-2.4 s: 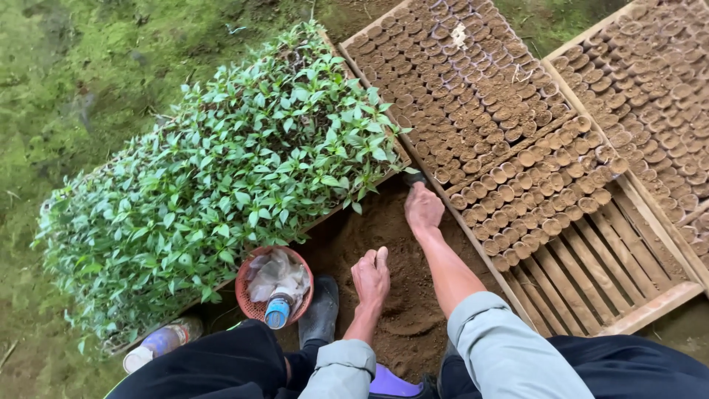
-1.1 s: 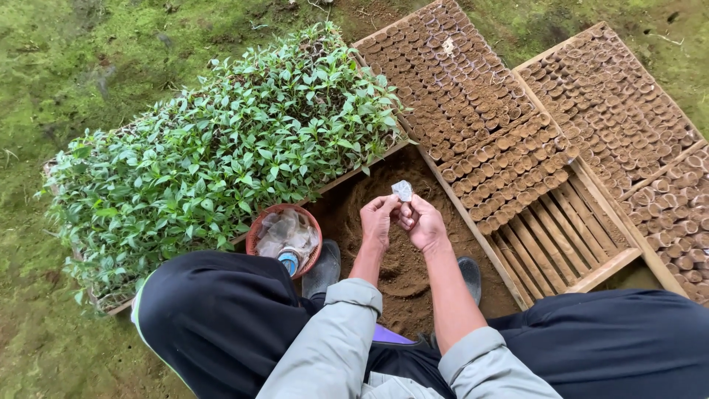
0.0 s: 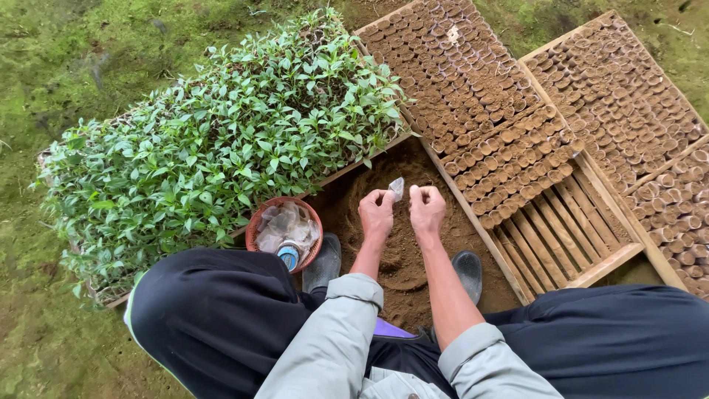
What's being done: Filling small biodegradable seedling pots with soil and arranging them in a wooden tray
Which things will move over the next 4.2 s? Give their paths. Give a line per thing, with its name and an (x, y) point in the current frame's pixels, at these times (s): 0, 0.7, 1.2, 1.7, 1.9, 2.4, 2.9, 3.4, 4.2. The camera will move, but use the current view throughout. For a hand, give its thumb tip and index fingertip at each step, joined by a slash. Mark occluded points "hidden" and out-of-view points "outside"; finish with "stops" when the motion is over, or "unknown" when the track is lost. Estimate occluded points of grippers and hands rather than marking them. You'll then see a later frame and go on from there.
small translucent seedling pot: (395, 188) (391, 190) (393, 191) (381, 194) (367, 192) (355, 182) (368, 189) (383, 194) (388, 196)
left hand: (392, 196)/(394, 197) (392, 196)/(394, 200) (393, 200)/(391, 202) (375, 196)/(376, 196) (361, 197)/(360, 196) (350, 192)/(351, 190) (364, 197)/(364, 199) (376, 202)/(378, 204) (391, 204)/(392, 204)
right hand: (412, 187)/(414, 193) (397, 199)/(394, 197) (397, 199)/(396, 196) (383, 201)/(381, 196) (376, 187)/(378, 187) (365, 222)/(361, 210) (391, 206)/(394, 198) (383, 206)/(389, 200) (392, 202)/(395, 198)

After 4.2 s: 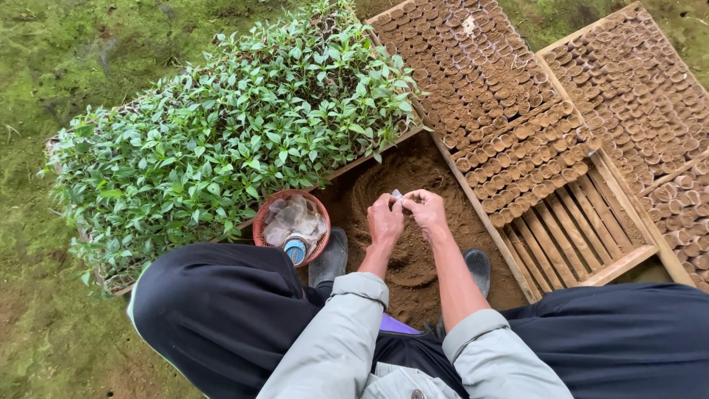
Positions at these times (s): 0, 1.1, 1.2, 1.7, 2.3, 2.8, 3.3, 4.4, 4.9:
left hand: (400, 204)/(401, 204) (390, 194)/(391, 194) (390, 195)/(391, 194) (386, 199)/(386, 198) (385, 196)/(385, 196) (393, 195)/(394, 195) (387, 196)/(388, 196) stops

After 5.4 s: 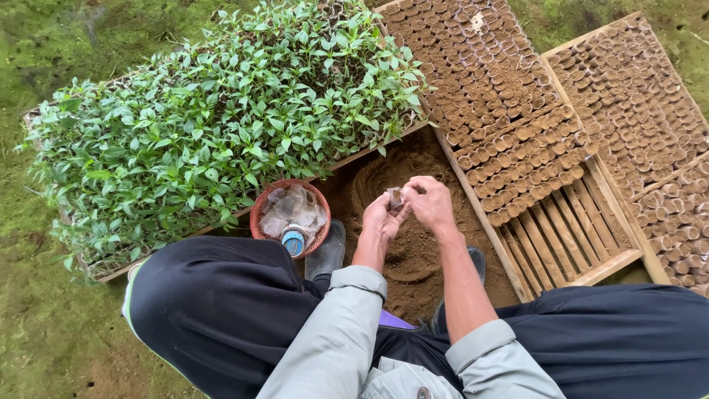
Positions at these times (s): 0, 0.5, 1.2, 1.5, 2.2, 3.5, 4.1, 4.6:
small translucent seedling pot: (395, 198) (397, 196) (378, 186) (368, 173) (378, 173) (392, 186) stops
left hand: (386, 192)/(390, 192) (391, 189)/(396, 184) (371, 184)/(377, 179) (361, 167)/(367, 162) (375, 169)/(378, 164) (382, 175)/(390, 176) (383, 176)/(391, 178) (386, 179)/(393, 183)
right hand: (404, 193)/(403, 190) (403, 196)/(409, 195) (404, 192)/(405, 188) (374, 179)/(372, 159) (369, 231)/(369, 223) (409, 178)/(406, 172) (413, 179)/(404, 174) (396, 192)/(391, 186)

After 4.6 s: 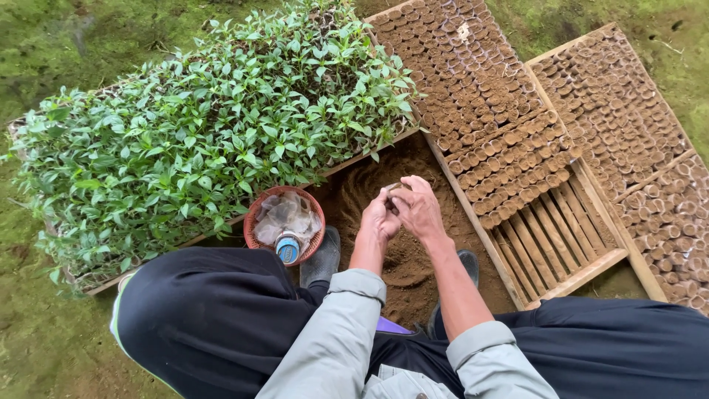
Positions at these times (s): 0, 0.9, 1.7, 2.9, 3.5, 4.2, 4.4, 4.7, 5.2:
small translucent seedling pot: (392, 196) (372, 187) (383, 184) (392, 186) (378, 185) (378, 186) (382, 184) stops
left hand: (383, 187)/(390, 191) (359, 182)/(368, 181) (368, 176)/(377, 177) (377, 177)/(389, 178) (363, 183)/(377, 178) (360, 178)/(377, 173) (366, 176)/(380, 171) stops
right hand: (395, 200)/(390, 194) (392, 225)/(394, 219) (395, 169)/(391, 167) (398, 176)/(407, 170) (378, 227)/(398, 230) (402, 192)/(400, 190) (397, 176)/(395, 173) (397, 172)/(393, 168) (398, 174)/(396, 166)

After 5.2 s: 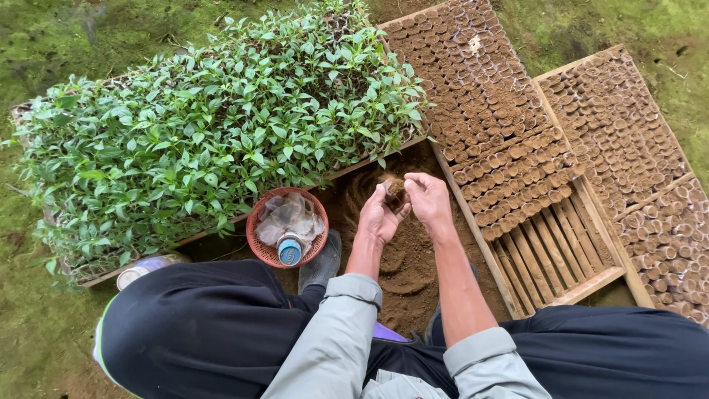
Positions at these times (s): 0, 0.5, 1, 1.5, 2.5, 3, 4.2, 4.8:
small translucent seedling pot: (393, 192) (398, 191) (396, 194) (383, 197) (391, 196) (397, 198) (409, 203) (411, 205)
left hand: (379, 184)/(390, 179) (388, 185)/(398, 177) (382, 187)/(395, 185) (367, 189)/(385, 189) (374, 185)/(389, 188) (381, 187)/(396, 189) (392, 190)/(409, 194) (395, 193)/(412, 195)
right hand: (407, 184)/(405, 176) (399, 183)/(402, 182) (399, 186)/(401, 190) (395, 212)/(394, 223) (396, 193)/(397, 184) (396, 193)/(408, 189) (409, 204)/(419, 201) (418, 202)/(427, 205)

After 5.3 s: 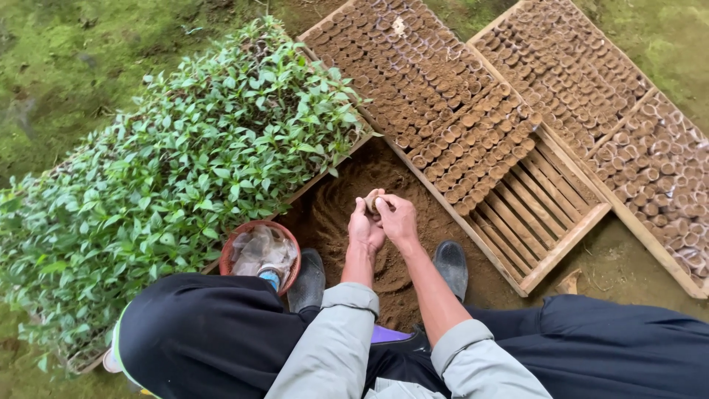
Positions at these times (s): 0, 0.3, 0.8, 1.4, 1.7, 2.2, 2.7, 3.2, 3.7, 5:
small translucent seedling pot: (373, 205) (386, 200) (453, 177) (531, 136) (526, 131) (522, 134) (520, 133) (523, 132) (523, 132) hidden
left hand: (355, 196)/(374, 189) (374, 188)/(392, 181) (427, 194)/(398, 178) (438, 204)/(411, 170) (436, 203)/(411, 170) (436, 205)/(411, 170) (434, 207)/(409, 172) (440, 203)/(413, 168) (375, 184)/(384, 190) (293, 242)/(302, 241)
right hand: (381, 198)/(383, 199) (402, 193)/(401, 191) (471, 168)/(470, 165) (548, 125)/(548, 122) (539, 120)/(540, 116) (534, 123)/(534, 119) (534, 122)/(537, 121) (533, 148)/(537, 146) (393, 167)/(386, 168) (260, 251)/(261, 248)

